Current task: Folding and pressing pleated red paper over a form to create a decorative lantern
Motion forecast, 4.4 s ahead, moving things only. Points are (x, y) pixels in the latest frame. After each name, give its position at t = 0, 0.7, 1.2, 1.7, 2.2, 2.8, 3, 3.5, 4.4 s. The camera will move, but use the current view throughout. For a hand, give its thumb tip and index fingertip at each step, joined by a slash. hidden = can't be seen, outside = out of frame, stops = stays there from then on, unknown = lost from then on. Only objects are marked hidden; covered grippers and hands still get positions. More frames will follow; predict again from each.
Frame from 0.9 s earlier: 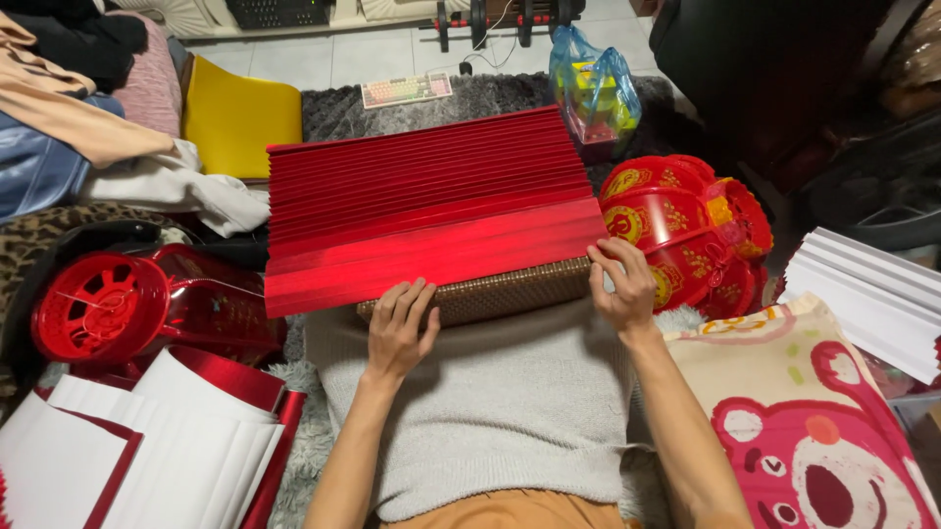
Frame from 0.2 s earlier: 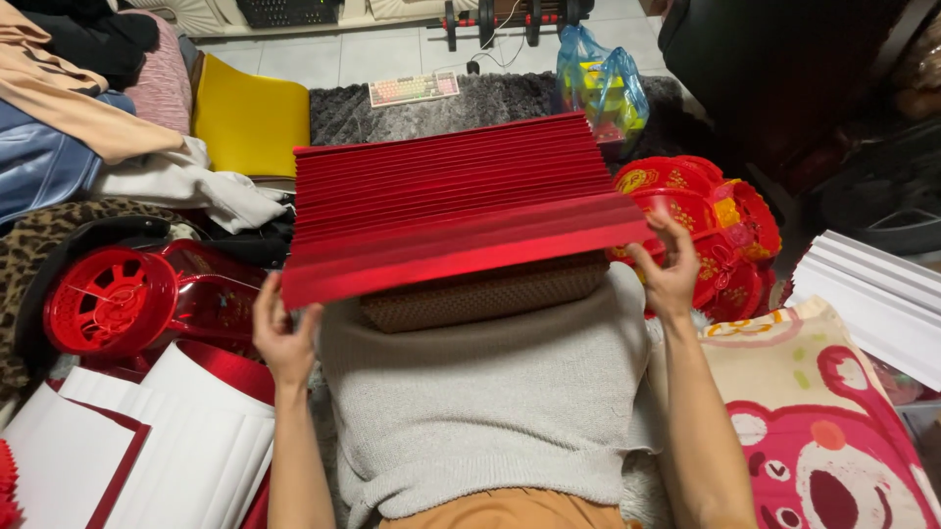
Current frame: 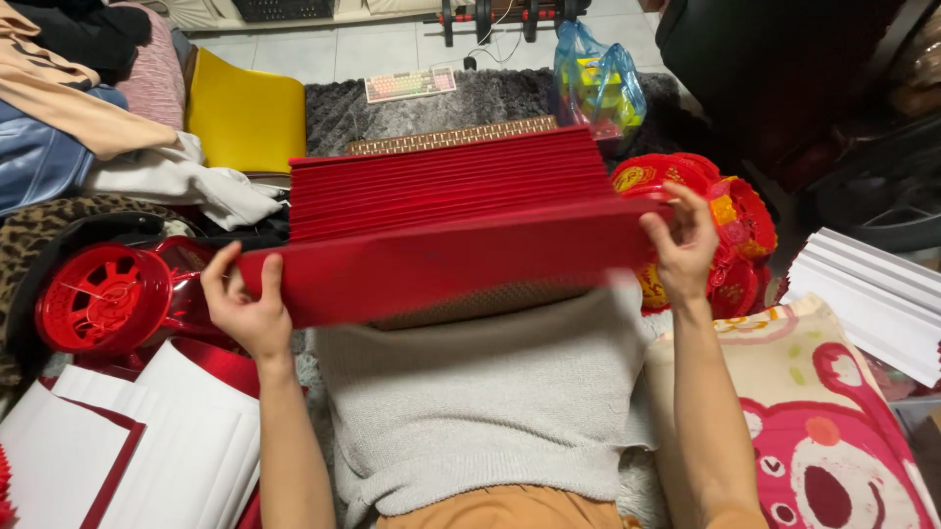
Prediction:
red pleated paper sheet: (448, 217) (449, 218) (451, 214) (452, 215) (452, 190) (435, 191) (432, 191) (421, 192) (411, 195)
left hand: (275, 257)/(231, 247) (444, 287)/(444, 261) (462, 293)/(455, 253) (470, 295)/(462, 268) (458, 238)/(456, 228) (487, 288)/(478, 255) (484, 288)/(474, 256) (486, 283)/(479, 256) (491, 289)/(481, 260)
right hand: (640, 215)/(666, 183) (610, 239)/(617, 216) (511, 287)/(506, 245) (506, 288)/(500, 260) (523, 230)/(516, 219) (480, 282)/(476, 253) (487, 282)/(481, 252) (559, 262)/(555, 233) (565, 267)/(561, 253)

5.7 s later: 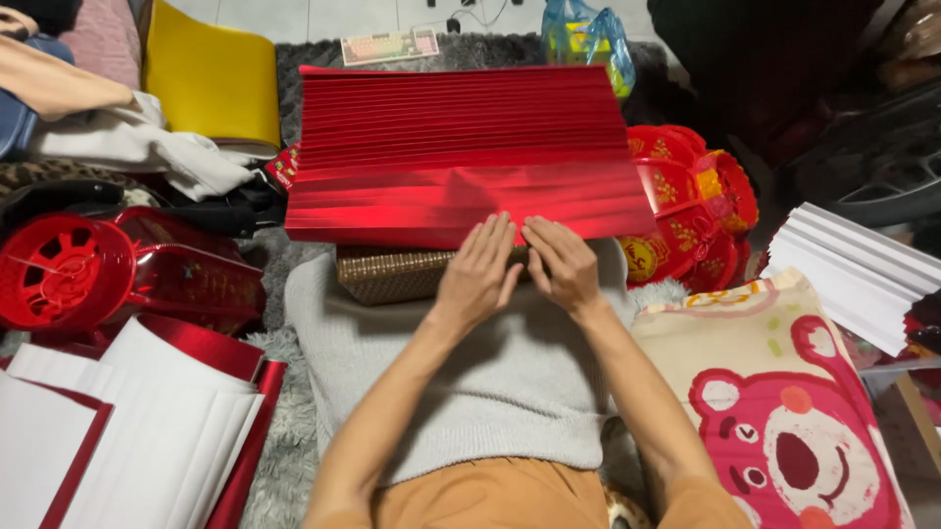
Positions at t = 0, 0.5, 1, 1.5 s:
red pleated paper sheet: (466, 156) (468, 156) (491, 155) (500, 155)
left hand: (523, 266)/(516, 226) (481, 273)/(471, 237) (468, 266)/(461, 234) (434, 260)/(411, 234)

